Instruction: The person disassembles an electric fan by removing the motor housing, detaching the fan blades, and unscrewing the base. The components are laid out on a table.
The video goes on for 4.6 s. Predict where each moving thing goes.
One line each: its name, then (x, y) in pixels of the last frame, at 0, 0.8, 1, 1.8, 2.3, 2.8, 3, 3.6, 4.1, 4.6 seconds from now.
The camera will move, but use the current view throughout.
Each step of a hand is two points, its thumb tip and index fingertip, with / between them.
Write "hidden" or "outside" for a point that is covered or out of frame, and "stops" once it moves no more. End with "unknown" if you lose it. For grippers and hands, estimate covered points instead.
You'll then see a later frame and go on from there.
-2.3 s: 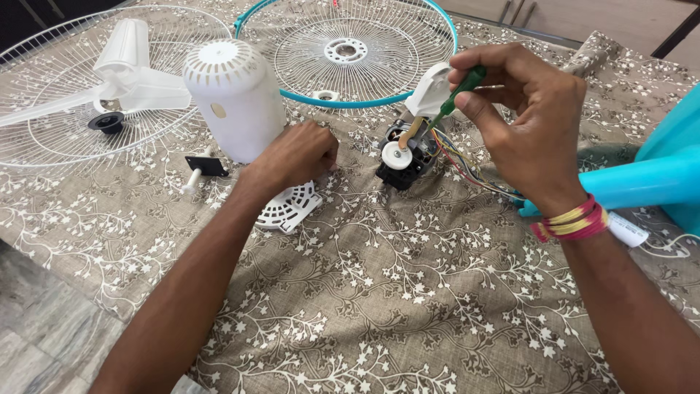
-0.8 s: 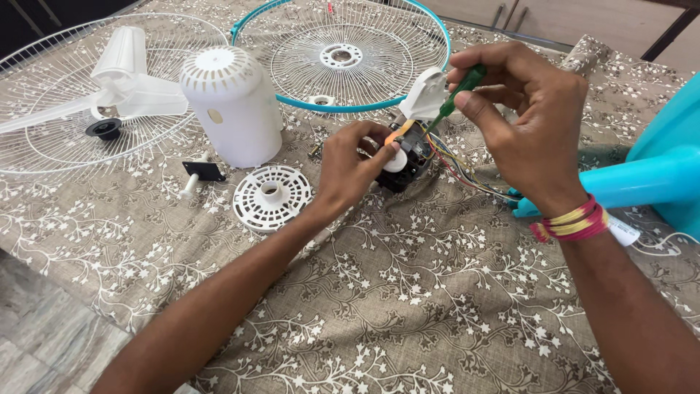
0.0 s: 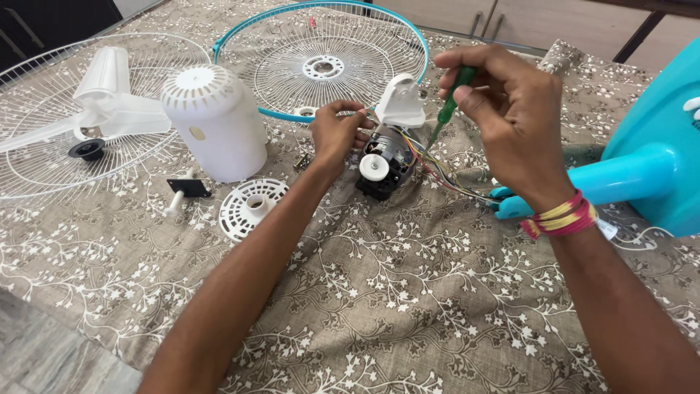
green screwdriver: (450, 106) (440, 123) (439, 127) (441, 127) (448, 123) (465, 114) (479, 110) (488, 107) (444, 132) (440, 127)
left hand: (361, 114)/(360, 107) (396, 129)/(399, 118) (393, 128)/(404, 113) (400, 190)/(391, 110) (415, 190)/(391, 112) (370, 191)/(379, 110) (366, 191)/(375, 105) (378, 188)/(385, 103) (377, 190)/(379, 95) (376, 190)/(374, 98)
right hand: (461, 90)/(444, 63) (391, 157)/(394, 68) (412, 143)/(421, 92) (407, 149)/(410, 69) (411, 140)/(422, 67) (434, 121)/(453, 81) (447, 118)/(466, 81) (450, 108)/(451, 84) (408, 141)/(401, 88) (413, 136)/(409, 65)

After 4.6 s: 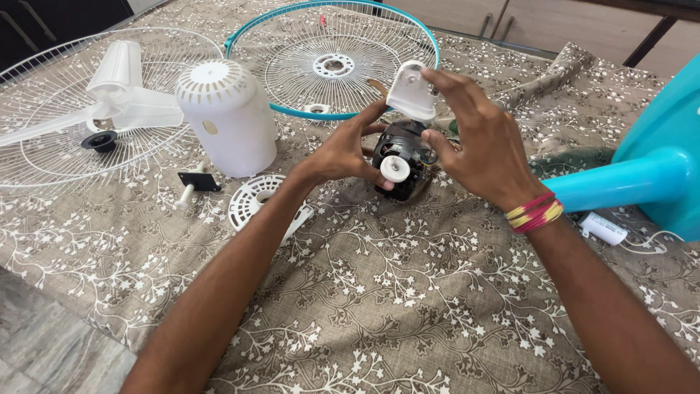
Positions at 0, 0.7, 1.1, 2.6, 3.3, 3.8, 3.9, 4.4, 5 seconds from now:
green screwdriver: (453, 127) (460, 124) (496, 119) (500, 158) (502, 173) (504, 183) (504, 183) hidden hidden
metal fan motor with white bracket: (404, 155) (404, 163) (418, 161) (425, 169) (422, 169) (425, 132) (424, 132) (421, 122) (422, 122)
left hand: (386, 189)/(386, 98) (386, 198)/(400, 97) (415, 201)/(428, 97) (420, 209)/(440, 139) (406, 216)/(428, 129) (406, 146)/(451, 141) (407, 141)/(450, 149) (402, 132)/(445, 145) (414, 146)/(443, 143)
right hand: (425, 135)/(425, 65) (416, 154)/(426, 87) (463, 132)/(471, 121) (480, 176)/(459, 157) (475, 161)/(472, 149) (469, 169)/(459, 158) (466, 167)/(455, 155) (452, 171)/(470, 157) (438, 188)/(471, 144)

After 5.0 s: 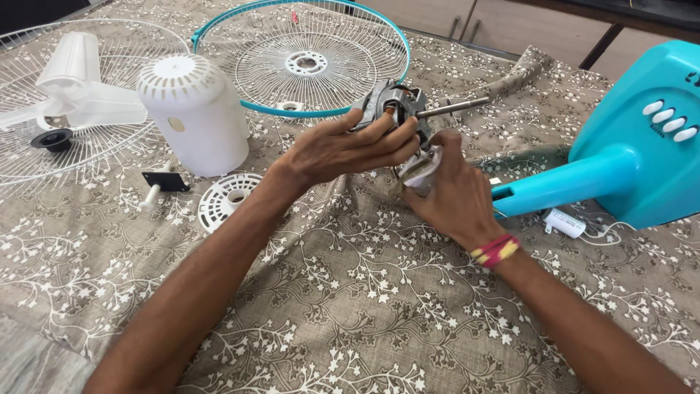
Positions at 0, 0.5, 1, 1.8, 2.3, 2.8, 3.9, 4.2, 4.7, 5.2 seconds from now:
green screwdriver: hidden (452, 191) (461, 215) (445, 242) (448, 240) hidden hidden hidden hidden hidden
metal fan motor with white bracket: (392, 118) (391, 127) (403, 150) (420, 176) (423, 176) (432, 186) (431, 169) (426, 173) (424, 179) (421, 191)
left hand: (384, 142)/(412, 139) (383, 137)/(405, 146) (395, 157)/(409, 162) (412, 171)/(426, 183) (413, 170)/(433, 180) (423, 178)/(437, 188) (412, 159)/(439, 159) (414, 156)/(438, 173) (408, 153)/(443, 176) (399, 171)/(441, 179)
right hand: (408, 183)/(439, 140) (415, 190)/(426, 156) (428, 223)/(430, 191) (421, 258)/(420, 197) (418, 254)/(422, 217) (408, 269)/(429, 225) (433, 240)/(471, 201) (434, 248)/(450, 199) (430, 253)/(447, 223) (427, 260)/(432, 232)

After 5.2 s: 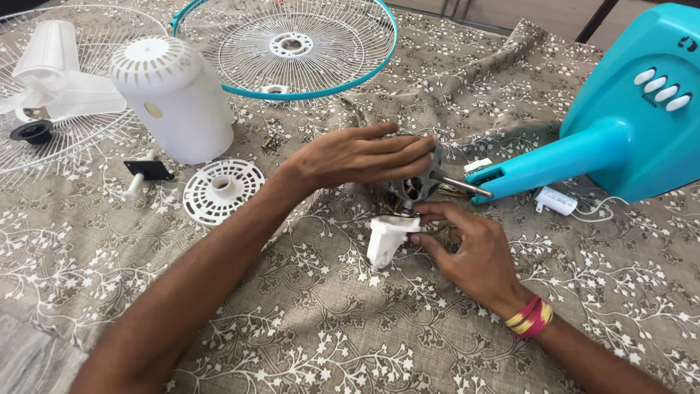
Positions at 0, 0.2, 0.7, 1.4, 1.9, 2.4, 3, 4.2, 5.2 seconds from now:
green screwdriver: hidden hidden hidden (481, 231) (500, 240) (447, 220) (434, 208) (442, 223) (440, 224)
metal fan motor with white bracket: (409, 173) (428, 176) (434, 176) (437, 186) stops
left hand: (387, 153)/(428, 159) (385, 138)/(419, 130) (416, 252)/(398, 222) (365, 200)/(393, 201) (385, 224)/(387, 204) (389, 217)/(381, 150) (384, 198)/(381, 163) (375, 220)/(380, 176) (383, 220)/(378, 155)
right hand: (416, 243)/(421, 215) (412, 245)/(418, 217) (410, 241)/(420, 213) (482, 213)/(477, 203) (525, 224)/(509, 235) (474, 235)/(467, 213) (466, 220)/(465, 201) (464, 232)/(466, 213) (467, 232)/(464, 210)

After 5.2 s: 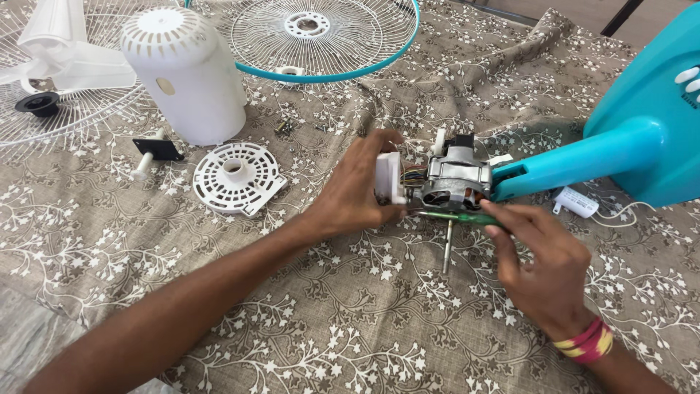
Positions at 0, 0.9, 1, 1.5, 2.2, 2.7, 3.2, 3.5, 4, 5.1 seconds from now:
green screwdriver: (462, 218) (487, 237) (519, 165) (542, 94) (559, 105) (585, 169) (565, 143) (522, 151) (463, 219) (442, 232)
metal fan motor with white bracket: (456, 181) (453, 193) (461, 204) (452, 227) (449, 235) (438, 258) (436, 281) (439, 283) (437, 277) (431, 279)
left hand: (400, 211)/(399, 143) (399, 196)/(404, 136) (393, 191)/(406, 131) (397, 194)/(416, 138) (406, 192)/(393, 184) (395, 196)/(384, 202) (389, 223)/(395, 207) (394, 213)/(395, 207) (393, 202)/(394, 199) (377, 192)/(388, 198)
right hand: (490, 227)/(487, 204) (458, 200)/(490, 205) (489, 150)/(510, 164) (485, 132)/(516, 145) (489, 140)/(524, 161) (474, 184)/(522, 215) (481, 188)/(528, 197) (472, 188)/(508, 192) (473, 217)/(484, 222) (461, 236)/(464, 224)

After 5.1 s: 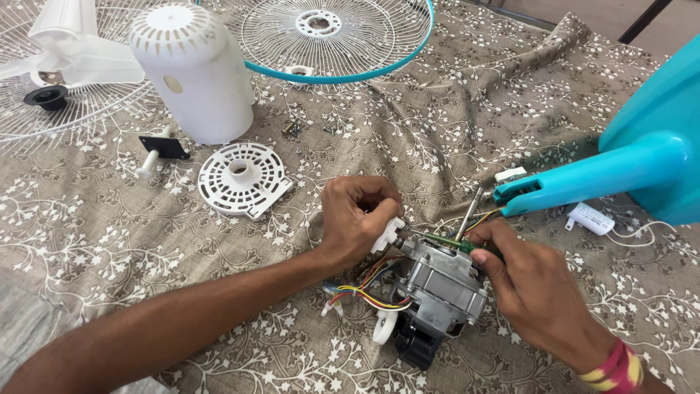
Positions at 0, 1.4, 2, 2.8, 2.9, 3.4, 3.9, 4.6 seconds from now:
green screwdriver: (454, 244) (482, 232) (496, 202) (525, 178) (528, 168) (507, 63) (418, 1) (456, 55)
metal fan motor with white bracket: (441, 292) (442, 295) (447, 288) (457, 268) (453, 256) (425, 173) (365, 116) (377, 126)
left hand: (388, 199)/(399, 206) (394, 205)/(404, 209) (385, 187)/(394, 204) (382, 245)/(397, 207) (387, 225)/(393, 194) (365, 154)/(358, 129) (319, 96)/(306, 77) (334, 107)/(309, 82)
right hand: (474, 250)/(478, 237) (485, 215)/(511, 257) (466, 234)/(489, 223) (481, 204)/(506, 205) (480, 193)/(509, 195) (452, 95)/(481, 97) (382, 37)/(402, 42) (420, 75)/(435, 76)

